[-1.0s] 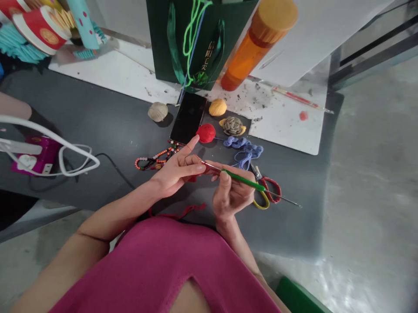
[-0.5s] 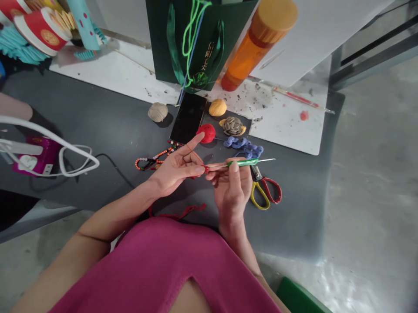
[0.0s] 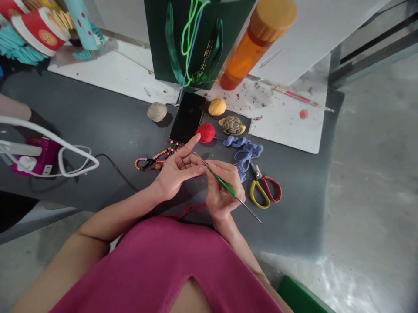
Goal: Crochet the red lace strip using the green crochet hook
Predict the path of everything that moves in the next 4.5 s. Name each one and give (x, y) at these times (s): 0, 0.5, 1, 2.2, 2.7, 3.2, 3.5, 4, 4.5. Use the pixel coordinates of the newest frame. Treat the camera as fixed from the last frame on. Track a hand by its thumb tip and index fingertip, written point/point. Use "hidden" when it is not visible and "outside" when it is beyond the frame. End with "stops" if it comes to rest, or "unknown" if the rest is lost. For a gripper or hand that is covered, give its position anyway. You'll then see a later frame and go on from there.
green crochet hook: (225, 185) (226, 183) (224, 183) (245, 165) (232, 169) (230, 169) (229, 167) (234, 165) (248, 165)
red crocheted lace strip: (204, 169) (205, 169) (203, 170) (197, 179) (206, 171) (206, 170) stops
left hand: (209, 172)/(203, 133) (210, 174)/(196, 128) (210, 171)/(188, 125) (206, 174)/(218, 153) (211, 177)/(213, 143) (211, 176)/(209, 135) (208, 175)/(210, 138) (208, 169)/(207, 139) (205, 164)/(204, 138)
right hand: (206, 170)/(205, 168) (207, 170)/(206, 168) (206, 171)/(205, 167) (233, 165)/(225, 167) (218, 165)/(214, 165) (212, 166)/(214, 165) (215, 165)/(214, 164) (220, 161)/(220, 162) (231, 162)/(224, 164)

